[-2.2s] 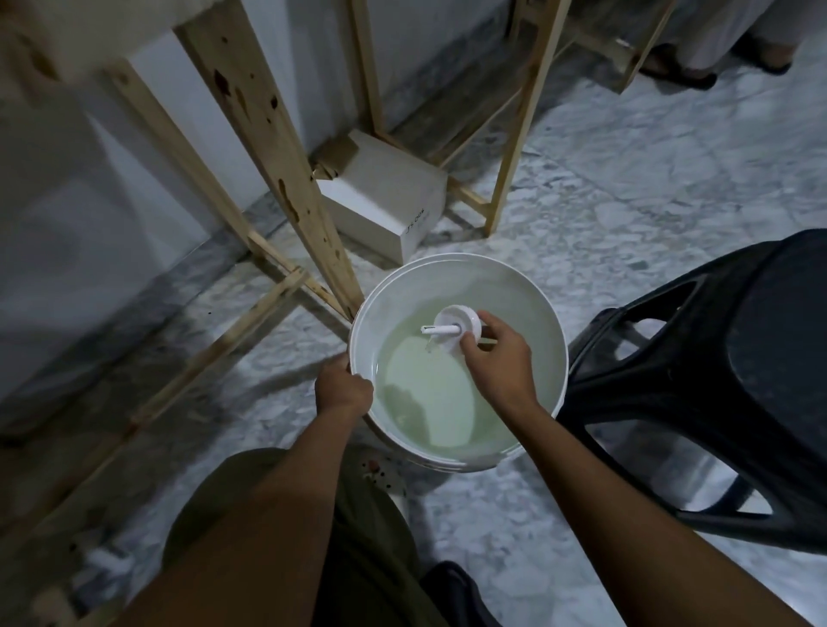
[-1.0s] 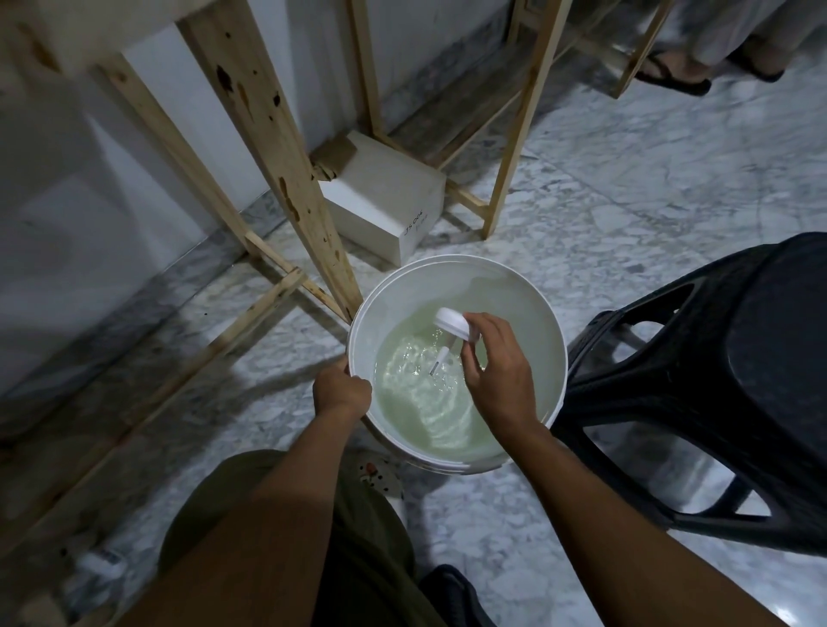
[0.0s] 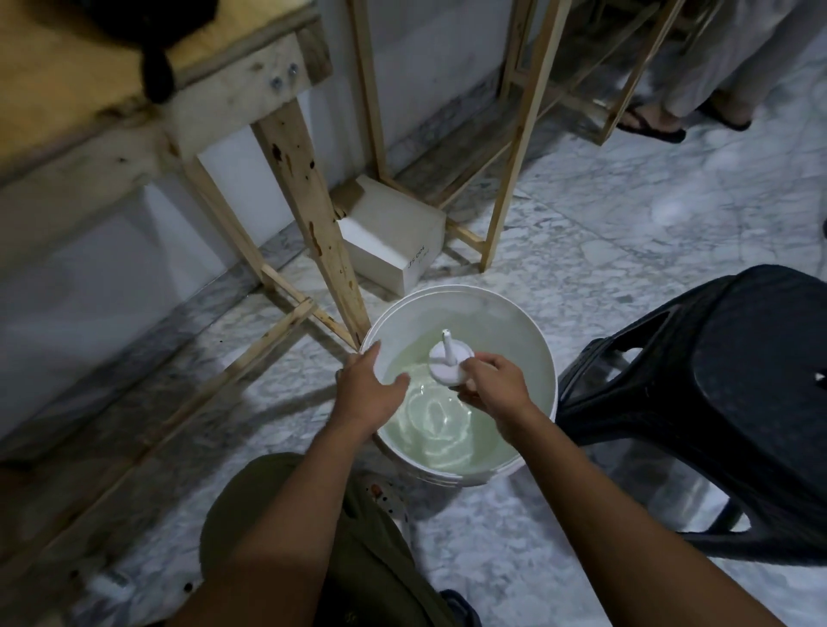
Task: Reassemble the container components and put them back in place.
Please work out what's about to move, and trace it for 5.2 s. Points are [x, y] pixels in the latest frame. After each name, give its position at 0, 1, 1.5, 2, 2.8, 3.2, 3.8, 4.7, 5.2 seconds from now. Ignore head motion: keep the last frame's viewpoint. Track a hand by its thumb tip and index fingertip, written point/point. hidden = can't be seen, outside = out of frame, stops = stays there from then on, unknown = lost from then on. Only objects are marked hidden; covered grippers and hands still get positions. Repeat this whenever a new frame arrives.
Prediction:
white round base with stem: [450, 361] outside outside outside outside outside outside outside outside
left hand: [407, 371]/[380, 341] outside outside outside outside outside outside outside outside
right hand: [464, 364]/[466, 360] outside outside outside outside outside outside unknown

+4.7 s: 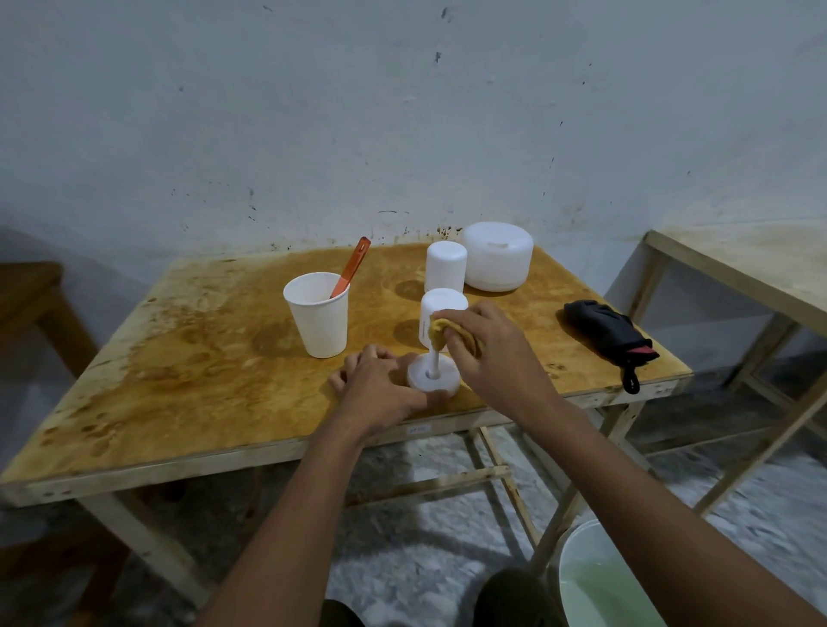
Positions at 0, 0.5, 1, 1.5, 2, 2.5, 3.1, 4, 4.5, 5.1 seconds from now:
white round base with stem: [433, 372] [421, 374] [431, 371] [429, 372] [431, 374] [424, 371] [419, 376] stops
yellow cloth: [448, 334] [434, 344] [450, 334] [447, 347] [453, 354] [448, 366] [442, 376] [425, 381] [441, 370] [441, 345]
left hand: [450, 382]/[417, 352] [436, 381]/[412, 353] [441, 383]/[416, 354] [449, 387]/[422, 356] [450, 386]/[420, 350] [446, 384]/[406, 358] [441, 386]/[409, 361] [423, 390]/[408, 374] [427, 391]/[396, 373] [419, 388]/[411, 360]
right hand: [446, 333]/[435, 314] [435, 378]/[426, 355] [451, 360]/[442, 334] [451, 330]/[428, 333] [455, 351]/[444, 353] [455, 359]/[436, 349] [445, 370]/[434, 379] [425, 379]/[433, 399] [449, 364]/[440, 369] [438, 346]/[423, 331]

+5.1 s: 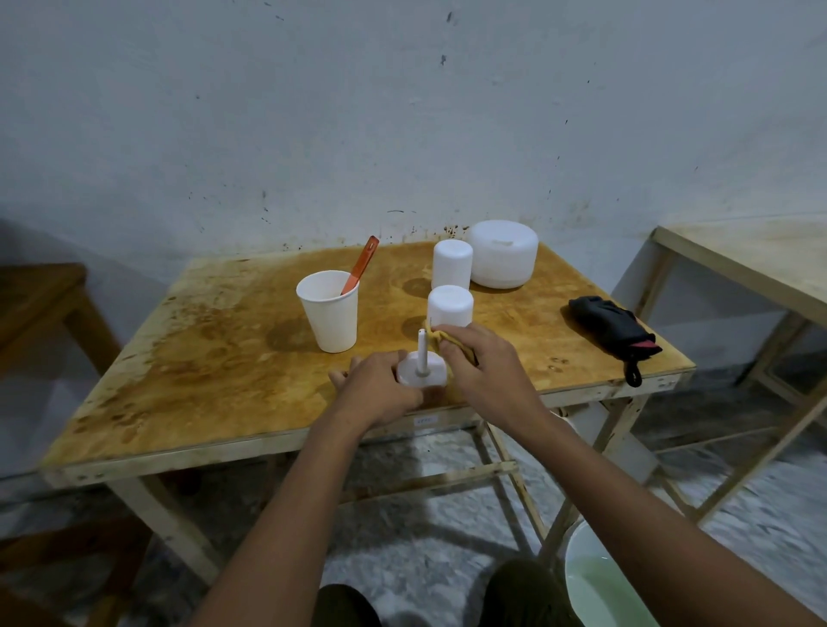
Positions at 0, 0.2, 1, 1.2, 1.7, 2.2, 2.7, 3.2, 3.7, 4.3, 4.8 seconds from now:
white round base with stem: [421, 370] [421, 370] [421, 370] [421, 369] [420, 367] [423, 367] [418, 368] [424, 363] [423, 349] stops
yellow cloth: [446, 339] [437, 333] [443, 338] [457, 351] [454, 341] [459, 336] [431, 338] [463, 360] [540, 319] [541, 266] [544, 268]
left hand: [426, 381]/[418, 354] [426, 383]/[421, 356] [450, 395]/[426, 361] [432, 395]/[430, 367] [432, 394]/[433, 364] [420, 384]/[414, 361] [435, 380]/[407, 359] [444, 372]/[408, 357] [448, 360]/[414, 342] stops
right hand: [443, 339]/[429, 326] [438, 335]/[419, 321] [449, 320]/[443, 342] [436, 350]/[432, 344] [437, 332]/[432, 332] [439, 326]/[437, 320] [426, 357]/[422, 338] [451, 359]/[447, 352] [536, 313]/[536, 302] [555, 276]/[548, 264] [562, 265]/[555, 265]

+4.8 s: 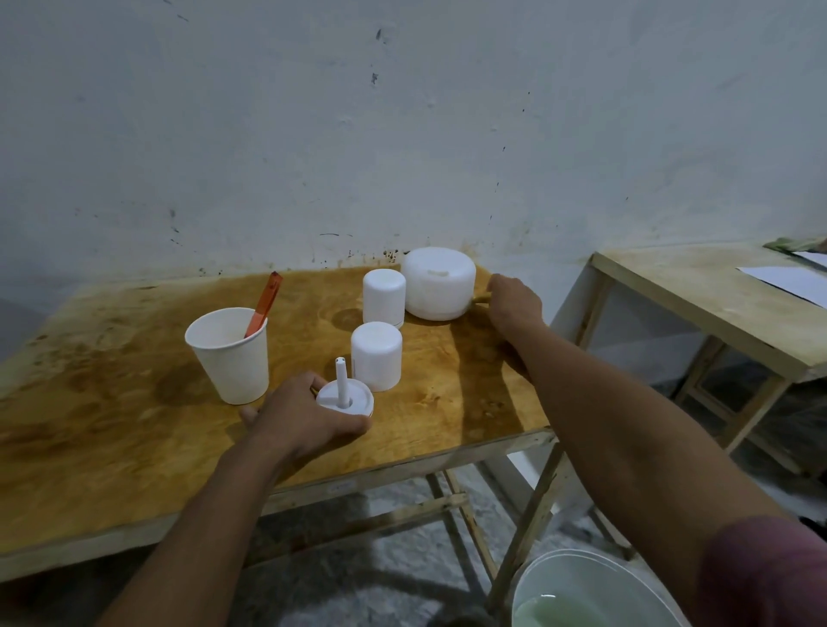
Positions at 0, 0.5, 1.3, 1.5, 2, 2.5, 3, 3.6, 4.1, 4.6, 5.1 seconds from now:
small white cylindrical cover: [376, 354] [376, 354] [383, 320] [349, 350] [340, 383] [343, 380] [344, 377] [348, 378] [346, 378] [258, 388] [31, 416]
small white cylindrical container: [384, 297] [384, 297] [384, 297] [384, 297] [384, 297] [384, 297] [384, 297] [384, 298] [386, 300] [334, 348] [79, 377]
yellow cloth: [482, 299] [487, 305] [496, 316] stops
left hand: [369, 410]/[331, 388] [368, 410]/[330, 386] [369, 414]/[333, 381] [374, 420]/[340, 382] [354, 423]/[332, 394] [345, 434]/[334, 395] [346, 418]/[327, 377] [369, 414]/[331, 371] [369, 417]/[333, 371] [282, 455]/[247, 387] [26, 479]/outside
right hand: [501, 296]/[494, 295] [470, 315]/[471, 305] [391, 303]/[399, 280] [349, 338]/[354, 304] [327, 387]/[333, 342] [328, 391]/[334, 342] [329, 384]/[335, 339] [364, 318]/[398, 307] [367, 319]/[399, 312] [309, 388]/[351, 341] [26, 421]/[102, 371]

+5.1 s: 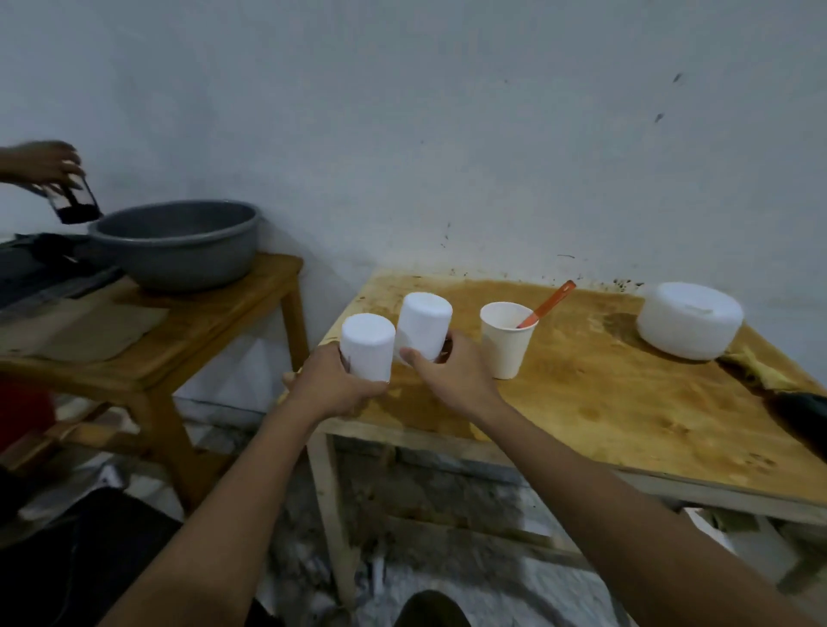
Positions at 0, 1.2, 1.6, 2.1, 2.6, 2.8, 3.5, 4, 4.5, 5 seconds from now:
small white cylindrical container: [423, 327] [377, 315] stops
large white round container: [689, 321] [689, 321] [689, 321] [689, 321] [678, 320] [680, 317] [633, 240] [436, 222] [406, 273] [401, 284]
left hand: [394, 381]/[359, 348] [381, 369]/[334, 340] [437, 362]/[421, 356] [671, 321]/[639, 324] [680, 294]/[640, 307] [680, 292]/[643, 304] [639, 197]/[595, 225] [430, 188]/[417, 217] [402, 248]/[388, 266] [390, 261]/[372, 274]
right hand: [402, 346]/[429, 328] [381, 338]/[402, 317] [463, 380]/[462, 373] [710, 330]/[712, 329] [708, 297]/[722, 309] [712, 296]/[724, 305] [687, 192]/[674, 220] [455, 182]/[471, 206] [419, 248]/[442, 263] [413, 264]/[435, 276]

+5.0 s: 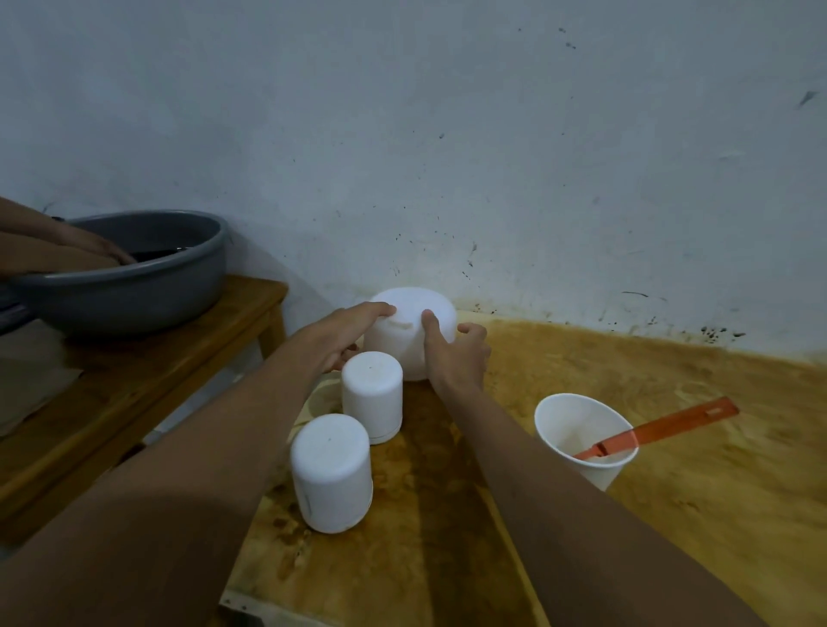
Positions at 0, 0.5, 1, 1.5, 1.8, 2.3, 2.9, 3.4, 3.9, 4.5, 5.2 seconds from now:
white paper cup with orange utensil: [585, 441] [585, 441] [585, 441] [577, 464] [651, 444] outside outside outside outside outside outside
left hand: [395, 305]/[370, 317] [401, 276]/[376, 273] [530, 461]/[504, 407] [545, 528]/[505, 473] [590, 529]/[545, 466] outside/[764, 471] outside/[756, 463] outside/[755, 462] outside/[752, 461] outside/[748, 462] outside/[753, 464]
right hand: [428, 310]/[459, 324] [425, 341]/[446, 319] [604, 562]/[603, 583] [550, 482]/[594, 414] [629, 452]/[669, 392] outside outside outside outside outside outside

